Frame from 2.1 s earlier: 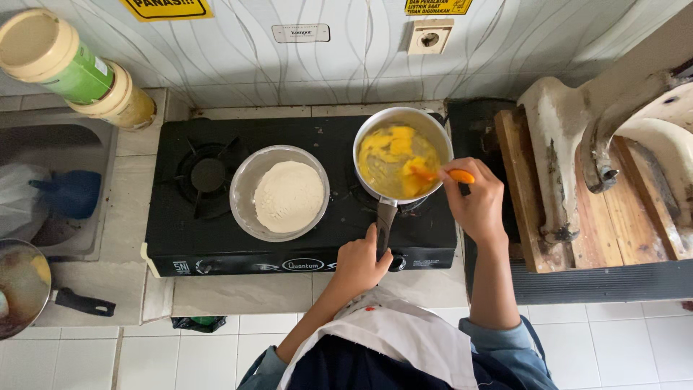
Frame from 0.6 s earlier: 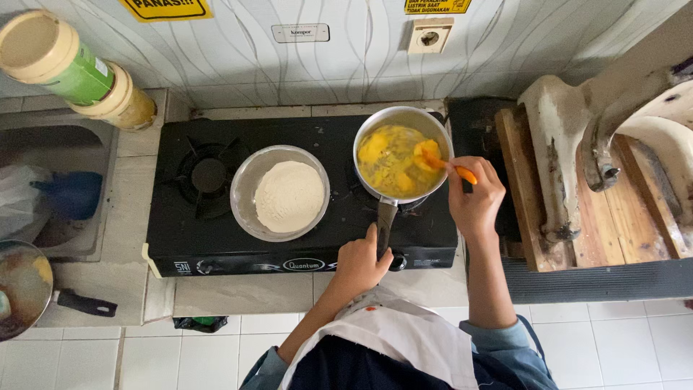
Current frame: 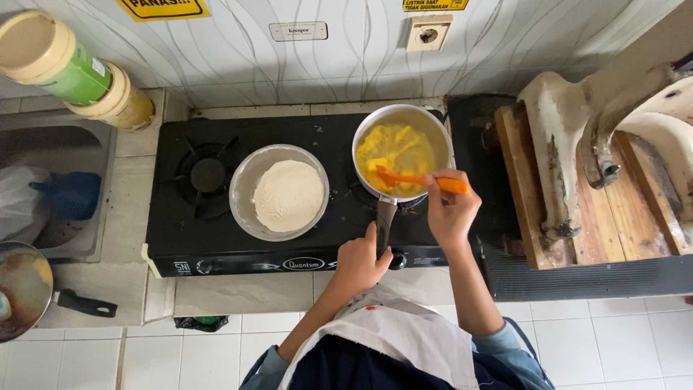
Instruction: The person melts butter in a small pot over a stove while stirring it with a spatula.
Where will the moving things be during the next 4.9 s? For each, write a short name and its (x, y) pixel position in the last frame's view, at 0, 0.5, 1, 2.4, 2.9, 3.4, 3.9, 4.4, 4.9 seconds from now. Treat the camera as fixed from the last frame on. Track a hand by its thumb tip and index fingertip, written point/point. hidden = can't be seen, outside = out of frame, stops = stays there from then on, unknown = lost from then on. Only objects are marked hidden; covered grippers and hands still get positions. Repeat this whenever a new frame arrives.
orange spatula: (422, 181) (434, 185) (446, 172) (415, 188) (452, 182) (439, 146) (394, 133) (409, 144) (412, 164)
right hand: (430, 177)/(436, 175) (438, 181)/(443, 177) (451, 171)/(455, 171) (419, 192)/(424, 190) (460, 178)/(466, 177) (443, 153)/(447, 142) (396, 139)/(400, 130) (412, 142)/(416, 140) (418, 153)/(415, 148)

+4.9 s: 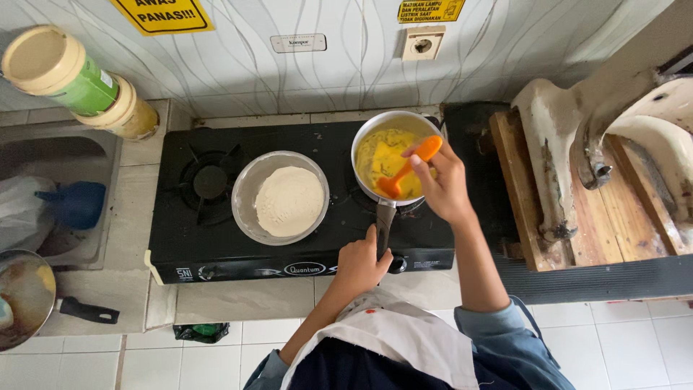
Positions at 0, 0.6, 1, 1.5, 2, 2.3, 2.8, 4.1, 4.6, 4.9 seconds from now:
orange spatula: (409, 166) (438, 148) (458, 143) (494, 191) (514, 210) (539, 213) (473, 190) (529, 200) (459, 199) (476, 209)
right hand: (415, 156)/(412, 151) (439, 150)/(443, 136) (474, 149)/(484, 145) (528, 203)/(556, 201) (552, 229)/(579, 230) (582, 231)/(606, 236) (515, 202)/(513, 203) (577, 218)/(579, 231) (503, 209)/(496, 215) (518, 219)/(514, 231)

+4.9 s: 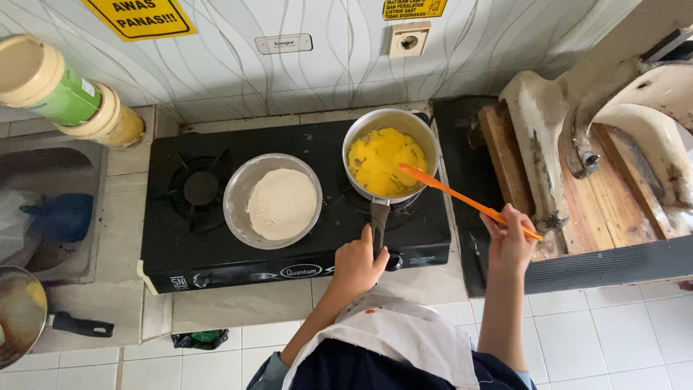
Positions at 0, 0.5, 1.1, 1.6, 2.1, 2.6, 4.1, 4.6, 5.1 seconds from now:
orange spatula: (468, 202) (519, 202) (470, 192) (515, 199) (455, 183) (488, 193) (386, 176) (423, 178) (414, 181)
right hand: (509, 209)/(506, 221) (567, 212)/(567, 221) (527, 203)/(504, 211) (584, 210)/(560, 220) (495, 195)/(493, 195) (525, 212)/(520, 204) (395, 183)/(396, 175) (430, 178)/(431, 173) (423, 177)/(423, 177)

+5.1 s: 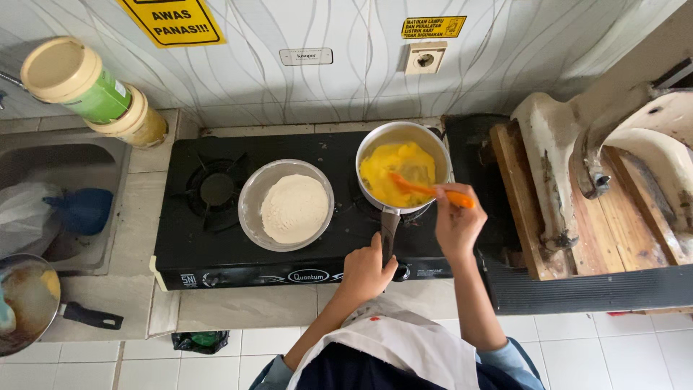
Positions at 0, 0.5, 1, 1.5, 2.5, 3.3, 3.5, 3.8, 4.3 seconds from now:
orange spatula: (431, 192) (435, 203) (451, 183) (416, 205) (440, 191) (445, 199) (454, 189) (427, 196) (431, 211)
right hand: (440, 189)/(440, 189) (442, 199)/(443, 197) (459, 187)/(462, 182) (421, 208)/(423, 202) (448, 190)/(449, 188) (455, 198)/(456, 196) (459, 189)/(462, 186) (436, 198)/(436, 194) (442, 212)/(442, 207)

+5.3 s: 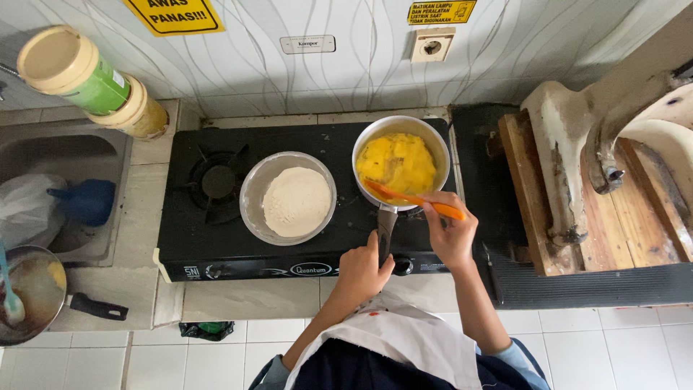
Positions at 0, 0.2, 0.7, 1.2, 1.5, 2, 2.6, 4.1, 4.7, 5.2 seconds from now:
orange spatula: (416, 200) (428, 200) (455, 179) (415, 197) (425, 206) (451, 185) (425, 197) (433, 201) (455, 192) (446, 187)
right hand: (427, 202)/(427, 196) (438, 201)/(438, 195) (462, 181)/(465, 177) (424, 202)/(426, 197) (437, 207)/(435, 200) (458, 187)/(463, 184) (439, 196)/(439, 195) (465, 205)/(452, 204) (496, 206)/(483, 200) (467, 198)/(462, 191)

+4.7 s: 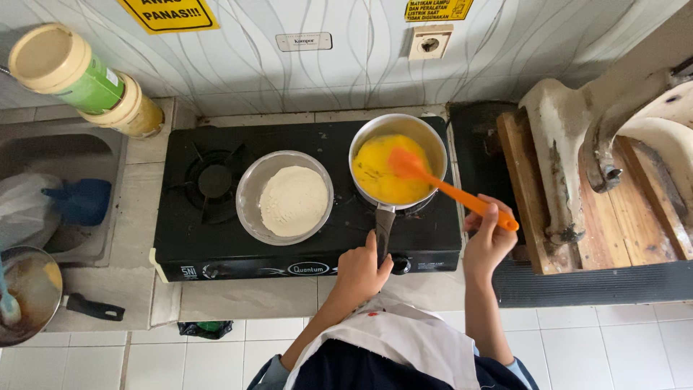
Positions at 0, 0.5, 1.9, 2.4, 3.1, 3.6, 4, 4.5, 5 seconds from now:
orange spatula: (453, 192) (443, 187) (418, 191) (422, 198) (442, 189) (412, 200) (408, 200) (402, 199) (403, 170)
right hand: (493, 206)/(480, 200) (464, 198)/(459, 191) (439, 204)/(435, 196) (463, 204)/(450, 201) (455, 206)/(456, 195) (435, 210)/(429, 202) (431, 211)/(425, 203) (423, 210)/(418, 200) (426, 169)/(420, 164)

